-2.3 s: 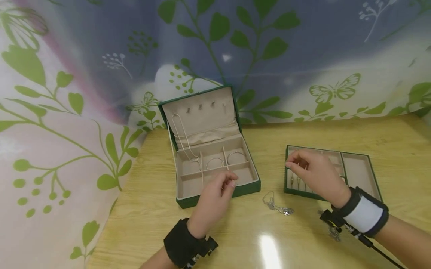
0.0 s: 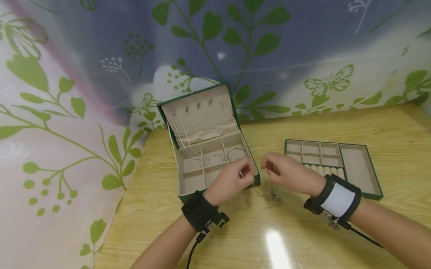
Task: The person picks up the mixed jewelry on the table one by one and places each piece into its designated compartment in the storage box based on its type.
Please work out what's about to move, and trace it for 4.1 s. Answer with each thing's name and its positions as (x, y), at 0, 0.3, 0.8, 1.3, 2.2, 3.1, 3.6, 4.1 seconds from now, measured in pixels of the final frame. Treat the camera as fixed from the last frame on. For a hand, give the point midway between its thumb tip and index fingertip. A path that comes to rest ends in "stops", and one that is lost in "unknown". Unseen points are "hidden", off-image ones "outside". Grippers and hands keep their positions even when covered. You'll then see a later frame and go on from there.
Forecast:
thin silver necklace with pendant: (273, 193) (267, 182) (254, 156) (259, 153) (265, 146) (227, 136) (211, 141) (195, 128)
left hand: (251, 172) (246, 162) (232, 139) (230, 141) (221, 140) (208, 138) (191, 152) (180, 171)
right hand: (264, 168) (260, 157) (251, 132) (255, 128) (262, 121) (225, 110) (202, 110) (188, 101)

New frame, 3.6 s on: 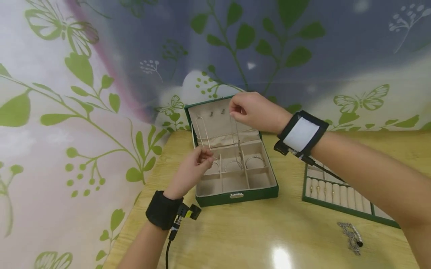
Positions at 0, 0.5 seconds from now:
thin silver necklace with pendant: (237, 146) (221, 132)
left hand: (214, 155) (200, 172)
right hand: (231, 116) (216, 105)

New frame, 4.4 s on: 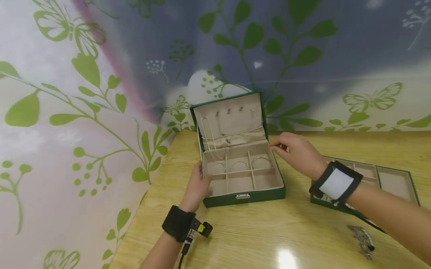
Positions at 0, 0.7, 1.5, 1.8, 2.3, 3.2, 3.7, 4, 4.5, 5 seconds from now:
chunky silver chain necklace: (363, 241) (363, 241) (363, 241) (363, 241) (363, 239) (359, 232) (357, 226) (353, 221) (347, 198) (326, 173)
left hand: (207, 165) (244, 177) (292, 196) (325, 211) (358, 227) (342, 221) (330, 207) (325, 197) (308, 173) (285, 153)
right hand: (268, 148) (319, 185) (354, 203) (358, 221) (362, 242) (368, 241) (382, 224) (389, 212) (385, 183) (372, 150)

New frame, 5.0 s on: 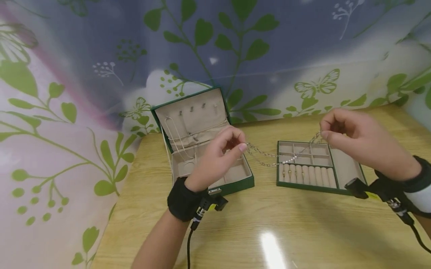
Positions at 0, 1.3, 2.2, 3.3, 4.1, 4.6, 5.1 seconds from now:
chunky silver chain necklace: (283, 159) (264, 156) (253, 153) (217, 145) (195, 127) stops
left hand: (244, 146) (222, 150) (238, 167) (183, 165) (179, 170) (176, 172) (174, 175)
right hand: (317, 134) (291, 126) (255, 126) (219, 117) (195, 106) (191, 104) (190, 104)

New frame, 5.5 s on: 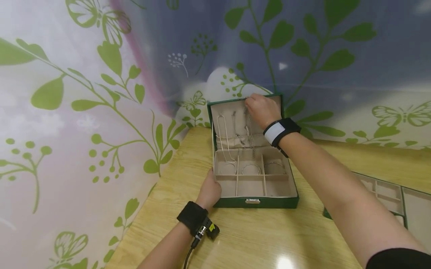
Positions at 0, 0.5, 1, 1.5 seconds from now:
right hand: (245, 107) (245, 109) (246, 109) (263, 102)

